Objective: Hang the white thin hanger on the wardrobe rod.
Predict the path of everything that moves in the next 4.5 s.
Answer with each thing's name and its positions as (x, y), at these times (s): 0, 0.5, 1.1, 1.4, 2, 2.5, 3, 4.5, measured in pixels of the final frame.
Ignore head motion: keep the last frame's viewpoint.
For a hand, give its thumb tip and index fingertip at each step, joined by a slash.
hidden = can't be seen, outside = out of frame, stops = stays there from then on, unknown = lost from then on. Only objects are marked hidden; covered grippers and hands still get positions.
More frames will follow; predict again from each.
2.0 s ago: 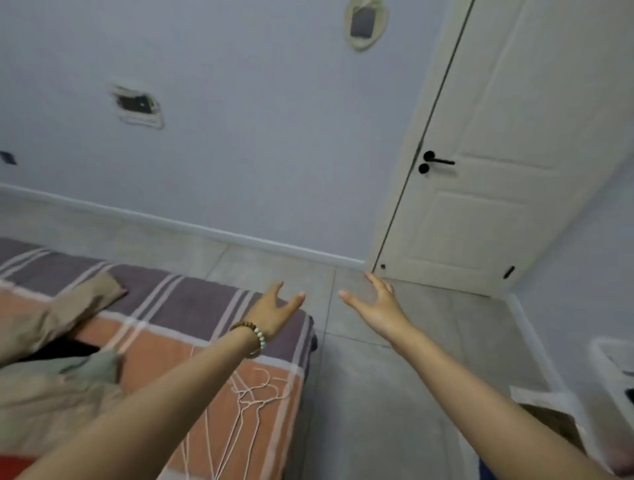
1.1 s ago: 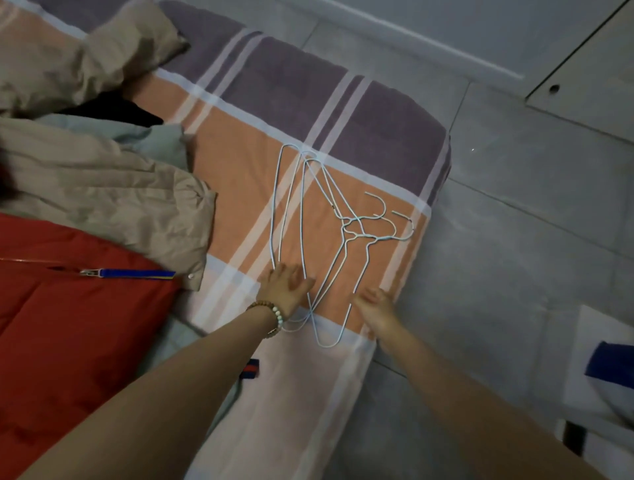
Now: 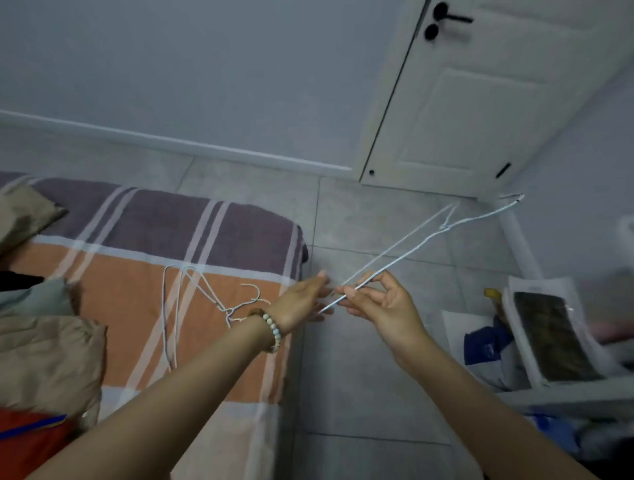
white thin wire hanger: (411, 243) outside hidden hidden hidden hidden hidden hidden
left hand: (326, 270)/(336, 281) outside unknown
right hand: (345, 290)/(361, 284) outside unknown

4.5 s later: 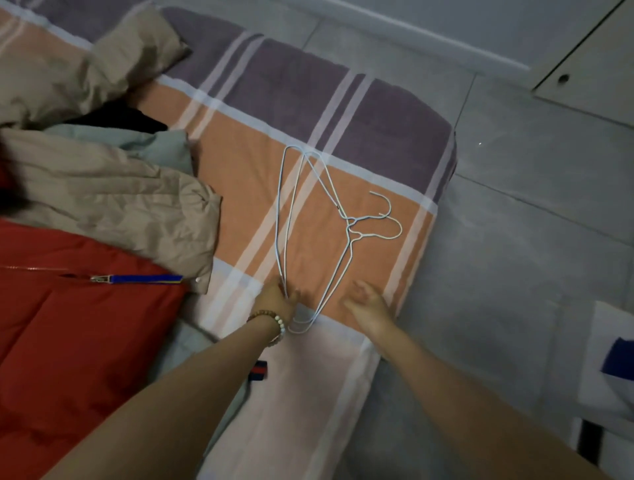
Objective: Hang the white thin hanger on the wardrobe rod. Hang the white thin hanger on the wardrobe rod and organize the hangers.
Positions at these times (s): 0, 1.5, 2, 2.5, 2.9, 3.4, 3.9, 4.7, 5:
white thin wire hanger: (320, 240) (326, 233) (467, 181) hidden hidden hidden hidden hidden hidden
left hand: (298, 288)/(289, 282) (291, 265)/(280, 241) (390, 212)/(394, 208) unknown
right hand: (341, 300)/(354, 281) (327, 287)/(338, 280) (433, 252)/(454, 244) unknown

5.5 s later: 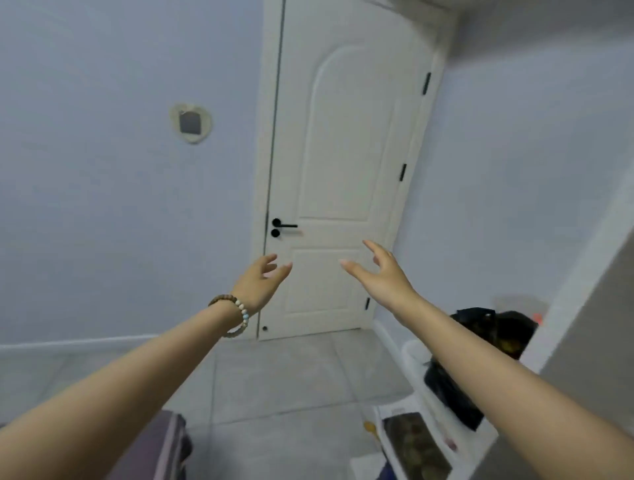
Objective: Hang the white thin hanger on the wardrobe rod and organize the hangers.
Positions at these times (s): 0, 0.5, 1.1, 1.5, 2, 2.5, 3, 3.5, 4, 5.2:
white thin wire hanger: outside outside outside outside outside (309, 443) outside hidden hidden outside
left hand: (289, 260)/(277, 253) outside outside outside outside (290, 472)/(285, 435) outside unknown
right hand: (342, 257)/(362, 236) (58, 476)/(104, 432) outside outside outside outside outside unknown

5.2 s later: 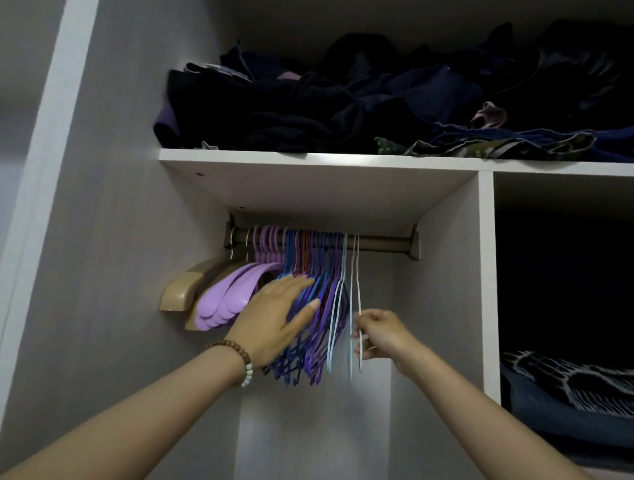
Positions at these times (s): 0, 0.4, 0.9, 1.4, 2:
white thin wire hanger: (338, 307) (342, 303) (335, 319) (341, 323) (341, 323)
white thin wire hanger: (351, 312) (347, 306) (339, 320) (347, 323) (347, 323)
white thin wire hanger: (360, 305) (352, 304) (342, 320) (352, 322) (352, 322)
left hand: (321, 302)/(315, 275) (282, 276)/(270, 266) (285, 292)/(274, 272) (280, 291)/(273, 271) (280, 299)/(276, 281)
right hand: (351, 314)/(350, 315) (300, 295)/(355, 284) (306, 275)/(342, 261) (287, 248)/(283, 229) (289, 292)/(303, 259)

